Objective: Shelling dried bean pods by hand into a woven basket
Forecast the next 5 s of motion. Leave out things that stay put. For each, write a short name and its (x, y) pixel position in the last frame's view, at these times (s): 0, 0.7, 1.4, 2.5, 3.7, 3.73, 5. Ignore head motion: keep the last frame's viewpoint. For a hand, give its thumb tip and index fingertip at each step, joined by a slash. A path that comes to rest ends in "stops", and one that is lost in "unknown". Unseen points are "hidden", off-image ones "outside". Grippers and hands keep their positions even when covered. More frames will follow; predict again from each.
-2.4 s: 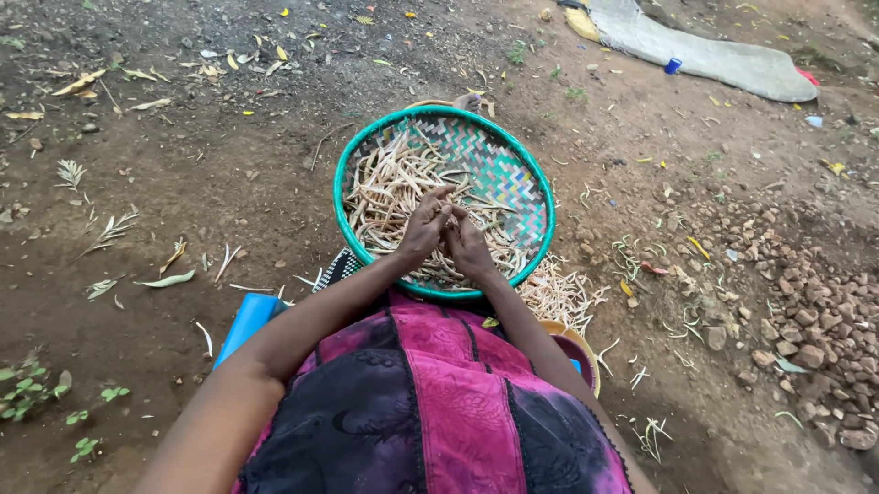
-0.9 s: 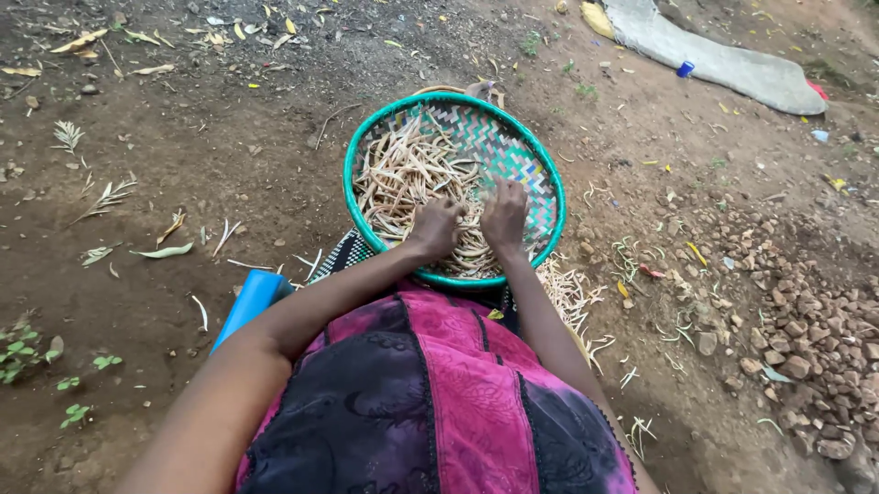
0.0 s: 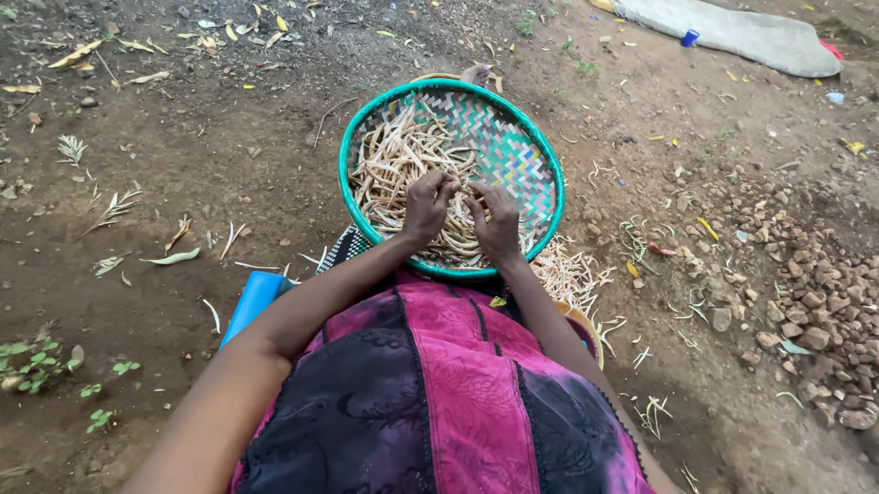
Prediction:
dried bean pod: hidden hidden (456, 209) (456, 192) (465, 195) (466, 197) (473, 197)
left hand: (460, 181)/(457, 188) (469, 226)/(467, 200) (442, 231)/(453, 218) (455, 187)/(457, 191) (472, 191)/(471, 193) (472, 192)/(470, 194) (480, 198)/(474, 198)
right hand: (467, 196)/(469, 181) (492, 189)/(494, 182) (468, 219)/(453, 211) (461, 199)/(458, 191) (466, 204)/(465, 211) (464, 205)/(463, 212) (473, 205)/(472, 205)

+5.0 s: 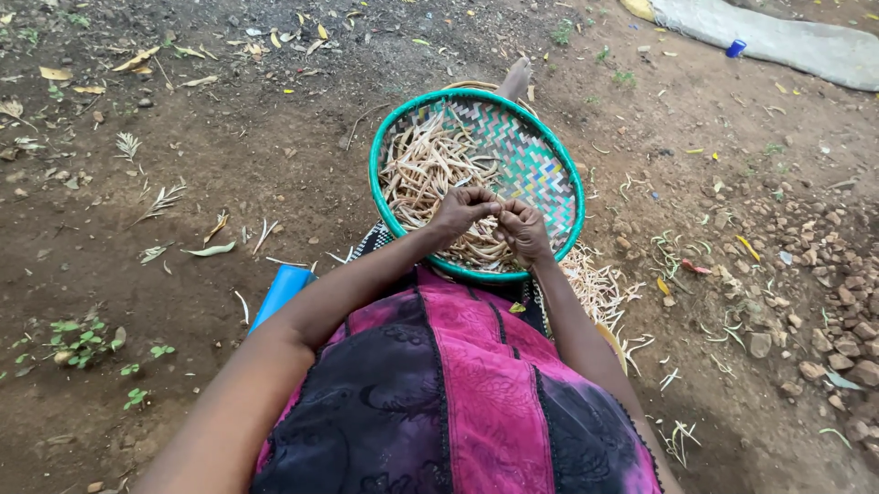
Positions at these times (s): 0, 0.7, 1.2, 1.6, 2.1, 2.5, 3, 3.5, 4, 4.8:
left hand: (505, 205)/(500, 205) (491, 205)/(489, 201) (488, 202)/(482, 196) (469, 197)/(469, 175) (496, 197)/(493, 200) (493, 200)/(489, 201) (494, 198)/(490, 193) (495, 204)/(491, 202) (494, 206)/(489, 207) (488, 205)/(484, 209)
right hand: (499, 212)/(497, 212) (494, 208)/(493, 206) (484, 213)/(486, 207) (481, 225)/(485, 222) (489, 205)/(493, 206) (487, 206)/(484, 208) (495, 200)/(485, 214) (495, 204)/(488, 207) (494, 203)/(499, 201) (487, 208)/(486, 205)

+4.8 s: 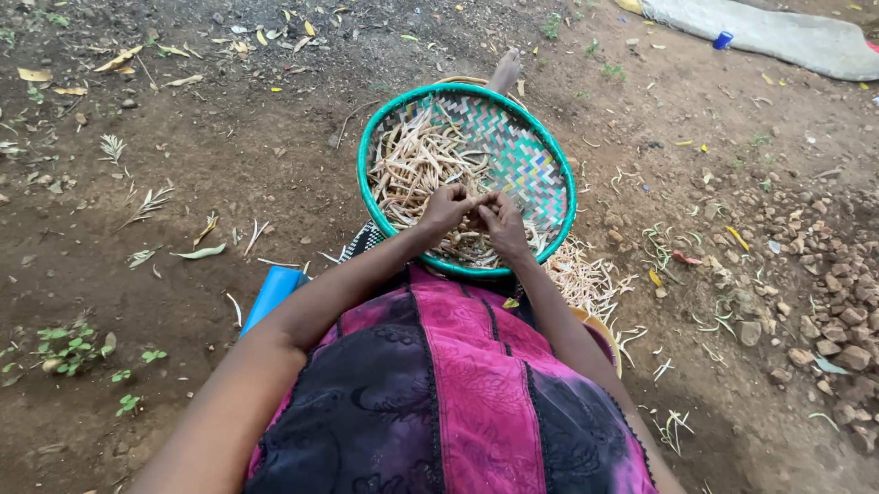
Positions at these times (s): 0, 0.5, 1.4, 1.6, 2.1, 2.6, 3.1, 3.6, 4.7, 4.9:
pale bean pod husk: hidden hidden hidden hidden hidden hidden (488, 170) (661, 152) hidden hidden
left hand: (479, 200)/(475, 203) (476, 189)/(477, 196) (479, 192)/(475, 198) (482, 194)/(477, 198) (479, 188)/(475, 192) (467, 188)/(471, 188) (481, 185)/(479, 184) (470, 188)/(468, 178) (454, 170)/(448, 163) (455, 171)/(448, 164)
right hand: (478, 203)/(476, 200) (474, 201)/(476, 196) (476, 200)/(478, 203) (482, 198)/(478, 205) (477, 204)/(477, 203) (540, 173)/(549, 161) (495, 163)/(494, 160) (639, 160)/(621, 165) (516, 188)/(509, 182) (503, 205)/(488, 204)

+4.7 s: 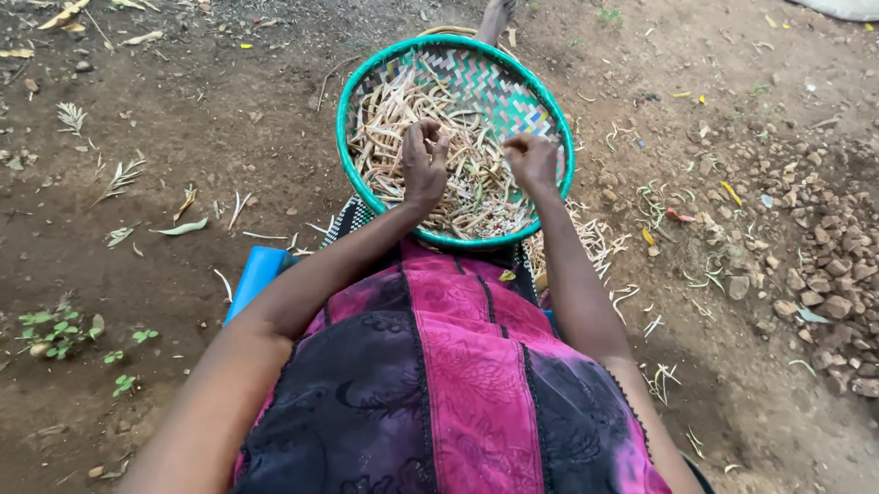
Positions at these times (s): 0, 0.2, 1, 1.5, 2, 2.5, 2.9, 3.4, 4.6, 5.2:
dried bean pod: hidden hidden (451, 167) (472, 157) (481, 142) (459, 158) (461, 166) (473, 172) hidden hidden
dried bean pod: hidden hidden hidden hidden hidden hidden hidden hidden (484, 146) (500, 159)
left hand: (444, 136)/(437, 128) (445, 136)/(437, 129) (451, 142)/(449, 146) (471, 156)/(465, 158) (477, 151)/(474, 151) (457, 143)/(454, 146) (464, 151)/(460, 155) (474, 167)/(466, 168) (483, 187)/(483, 178) (478, 184)/(477, 182)
right hand: (510, 152)/(502, 146) (497, 171)/(480, 170) (450, 182)/(456, 181) (463, 169)/(460, 184) (473, 165)/(466, 163) (464, 172)/(461, 165) (466, 181)/(463, 179) (475, 175)/(473, 176) (476, 165)/(479, 162) (476, 163)/(483, 175)

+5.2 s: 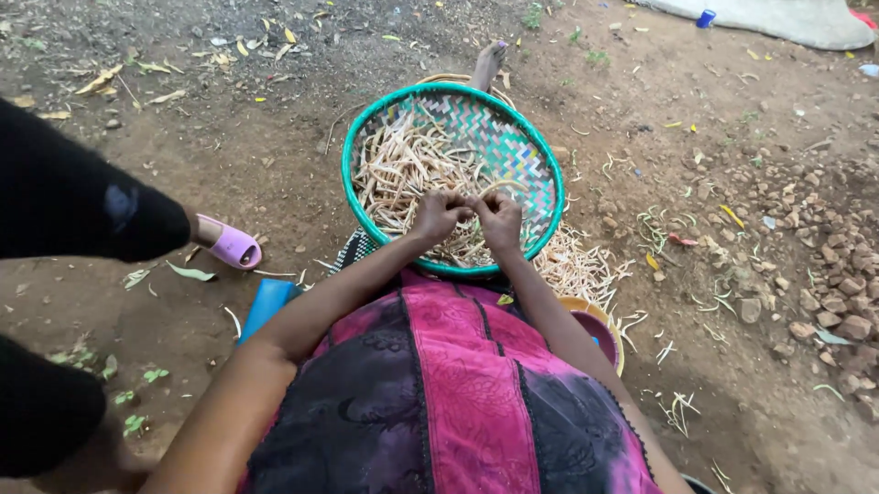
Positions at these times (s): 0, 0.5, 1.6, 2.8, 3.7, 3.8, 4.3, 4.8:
dried bean pod: (492, 188) (484, 196) (469, 210) hidden hidden hidden hidden hidden
left hand: (473, 212)/(472, 210) (477, 207)/(475, 210) (472, 210)/(469, 215) (449, 173)/(433, 180) (454, 185)/(461, 192) (463, 188)/(468, 193) (467, 194)/(469, 203) (463, 190)/(468, 203)
right hand: (470, 193)/(477, 203) (476, 189)/(480, 203) (474, 194)/(464, 207) (480, 201)/(470, 201) (509, 187)/(508, 201) (489, 195)/(495, 200) (459, 197)/(467, 190) (480, 193)/(482, 177)

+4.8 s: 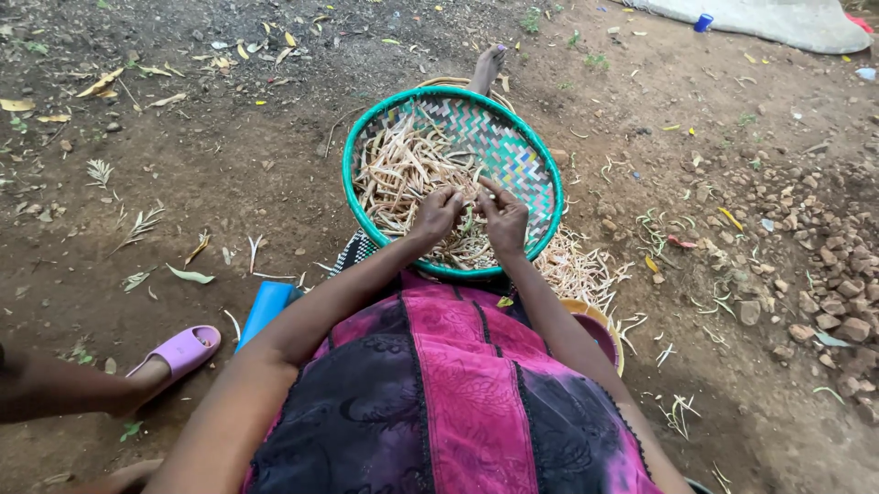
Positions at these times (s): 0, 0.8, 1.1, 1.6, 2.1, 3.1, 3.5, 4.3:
dried bean pod: (471, 196) (470, 199) (469, 201) (462, 196) (474, 206) (469, 215) (468, 211) (471, 220)
left hand: (463, 193)/(468, 206) (470, 198)/(464, 204) (468, 197)/(465, 201) (465, 200)/(467, 207) (473, 214)/(471, 216) (474, 199)/(477, 212) (471, 203)/(476, 208) (475, 208)/(473, 218)
right hand: (480, 196)/(482, 180) (470, 198)/(470, 197) (475, 198)/(473, 197) (461, 201)/(463, 190) (479, 196)/(474, 199) (481, 196)/(476, 200) (470, 196)/(472, 195) (474, 199)/(473, 208)

